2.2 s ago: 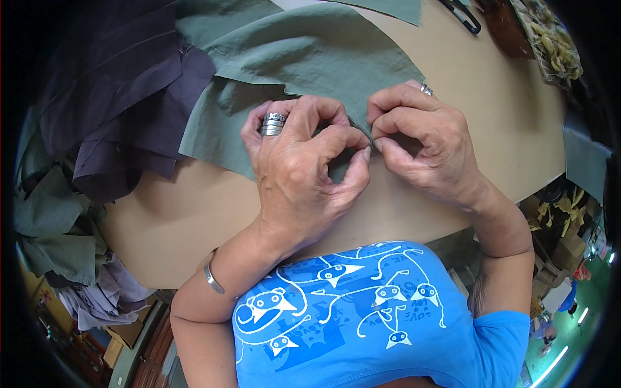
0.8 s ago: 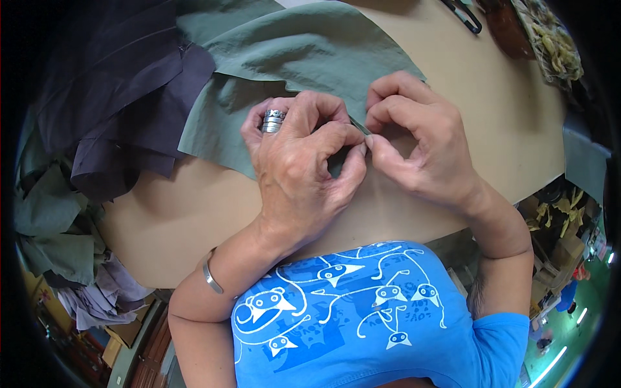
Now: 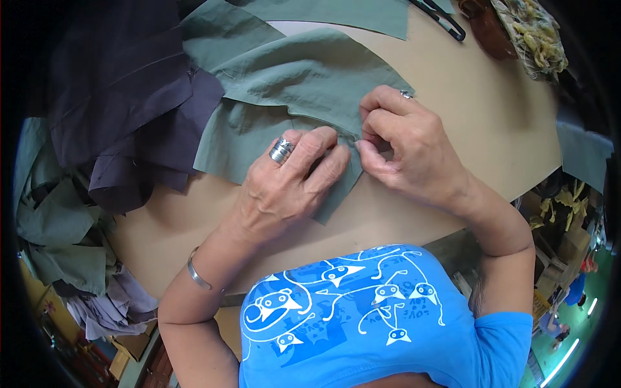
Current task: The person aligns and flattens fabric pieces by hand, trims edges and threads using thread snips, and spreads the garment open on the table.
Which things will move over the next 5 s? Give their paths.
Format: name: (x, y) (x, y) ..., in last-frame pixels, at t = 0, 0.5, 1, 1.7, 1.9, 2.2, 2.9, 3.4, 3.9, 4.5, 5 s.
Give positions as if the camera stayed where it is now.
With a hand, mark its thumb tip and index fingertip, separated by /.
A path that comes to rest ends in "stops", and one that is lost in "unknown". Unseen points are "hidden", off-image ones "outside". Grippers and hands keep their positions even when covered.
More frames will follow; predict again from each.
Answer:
left hand: (320, 170)/(341, 148) (324, 163)/(358, 146) (330, 152)/(354, 139) (336, 156)/(360, 145) (338, 157)/(358, 147) (332, 154)/(349, 142) (334, 157)/(350, 143) (324, 170)/(343, 154) (318, 172)/(354, 149) (325, 179)/(367, 159) (317, 182)/(348, 156)
right hand: (368, 142)/(374, 136) (378, 143)/(382, 137) (378, 141)/(380, 137) (378, 143)/(381, 139) (380, 143)/(383, 139) (380, 143)/(381, 139) (378, 145)/(380, 139) (370, 110)/(376, 88) (376, 109)/(358, 65) (375, 111)/(356, 69) (376, 108)/(350, 59)

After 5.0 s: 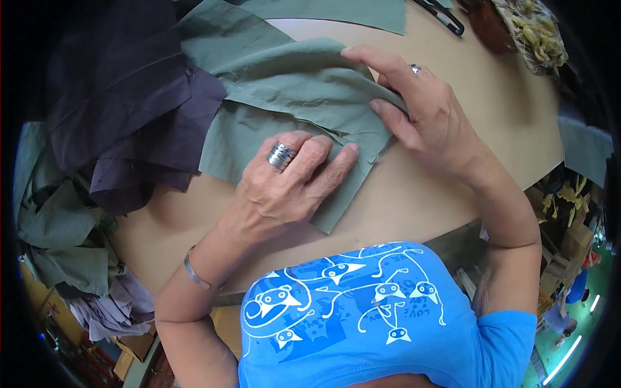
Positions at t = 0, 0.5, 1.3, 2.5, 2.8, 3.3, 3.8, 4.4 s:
green fabric panel: (303, 100) (298, 99) (302, 100) (305, 91) (303, 89) (304, 88) (303, 89) (297, 77)
left hand: (319, 179)/(349, 153) (319, 175)/(341, 149) (308, 178)/(344, 149) (309, 167)/(337, 142) (315, 172)/(341, 156) (323, 171)/(345, 162) (325, 164)/(338, 147) (346, 140)/(351, 134)
right hand: (377, 104)/(350, 54) (375, 98)/(341, 49) (379, 95)/(339, 60) (364, 74)/(323, 17) (362, 68)/(321, 21) (365, 67)/(331, 26) (363, 67)/(330, 28) (352, 80)/(322, 45)

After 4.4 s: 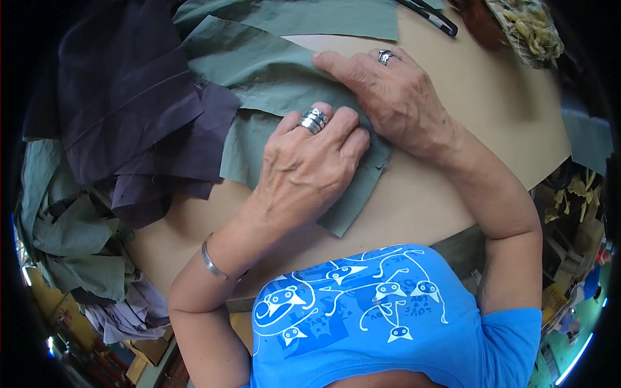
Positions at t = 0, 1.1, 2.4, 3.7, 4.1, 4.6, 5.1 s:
green fabric panel: (296, 92) (306, 106) (307, 105) (310, 97) stops
left hand: (347, 149)/(352, 143) (321, 172)/(358, 150) (338, 170)/(362, 139) (319, 168)/(328, 149) (328, 168)/(340, 152) (300, 167)/(324, 140) (308, 158)/(322, 142)
right hand: (349, 91)/(316, 61) (365, 82)/(329, 55) (370, 81)/(330, 55) (345, 67)/(303, 38) (345, 61)/(302, 42) (345, 70)/(296, 29) (341, 63)/(297, 28)

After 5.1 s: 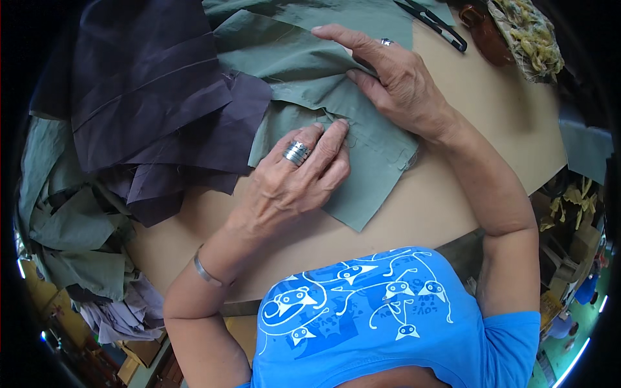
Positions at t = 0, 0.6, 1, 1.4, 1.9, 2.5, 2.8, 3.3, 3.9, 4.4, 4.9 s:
green fabric panel: (325, 99) (325, 99) (326, 99) (329, 101) (341, 108) (327, 112) (330, 125) (311, 123) (328, 138) (335, 136) (335, 120)
dark purple lining fabric: (156, 103) (156, 103) (156, 103) (156, 103) (156, 103) (150, 93) (161, 104) (159, 88) (172, 117) stops
left hand: (322, 161)/(338, 146) (321, 162)/(341, 148) (325, 162)/(336, 149) (326, 163)/(334, 154) (312, 159)/(331, 138) (239, 128)/(249, 111) (244, 163)/(259, 148) (225, 116)/(221, 109) (281, 168)/(292, 144) (283, 163)/(284, 145) (319, 175)/(339, 155)
right hand: (359, 71)/(322, 33) (356, 72)/(318, 38) (361, 102)/(315, 40) (410, 148)/(351, 98) (351, 73)/(329, 22) (350, 81)/(317, 42) (367, 81)/(333, 48) (332, 191)/(313, 177) (309, 85)/(301, 81) (270, 80)/(262, 65) (363, 64)/(342, 42)

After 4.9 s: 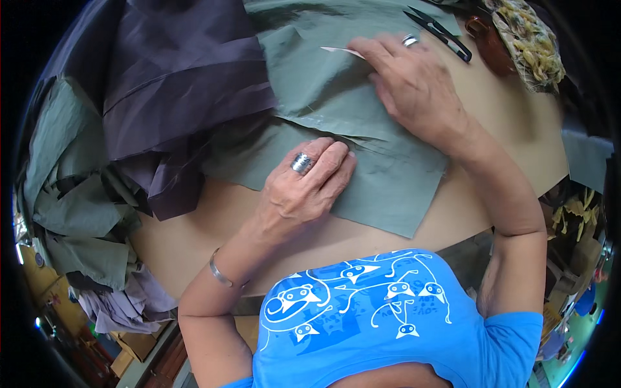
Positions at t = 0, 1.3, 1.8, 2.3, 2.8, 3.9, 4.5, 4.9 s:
green fabric panel: (344, 124) (332, 121) (328, 122) (318, 132) (344, 124) (350, 125) stops
black thread snips: (442, 36) (381, 138) (366, 132) (302, 107) (410, 38) (434, 53) stops
left hand: (327, 177)/(347, 159) (362, 192)/(371, 177) (365, 193)/(375, 175) (371, 199)/(382, 176) (354, 189)/(365, 174) (338, 179)/(357, 168) (345, 184)/(363, 178) (346, 185)/(362, 174)
right hand: (374, 72)/(354, 50) (403, 149)/(400, 135) (386, 141)/(382, 132) (326, 114)/(319, 101) (418, 53)/(412, 38) (363, 73)/(363, 63) (358, 73)/(361, 64) (357, 74)/(360, 60)

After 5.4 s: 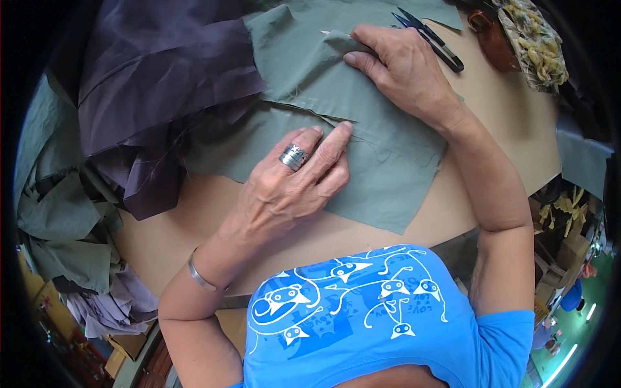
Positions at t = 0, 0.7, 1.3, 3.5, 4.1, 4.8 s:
left hand: (318, 163)/(337, 152) (340, 176)/(356, 163) (297, 163)/(321, 140) (286, 153)/(308, 137) (268, 144)/(296, 122) (283, 119)/(298, 104)
right hand: (347, 57)/(361, 43) (344, 55)/(356, 43) (343, 63)/(353, 45) (329, 53)/(340, 38) (341, 57)/(335, 29) (340, 151)/(325, 132)

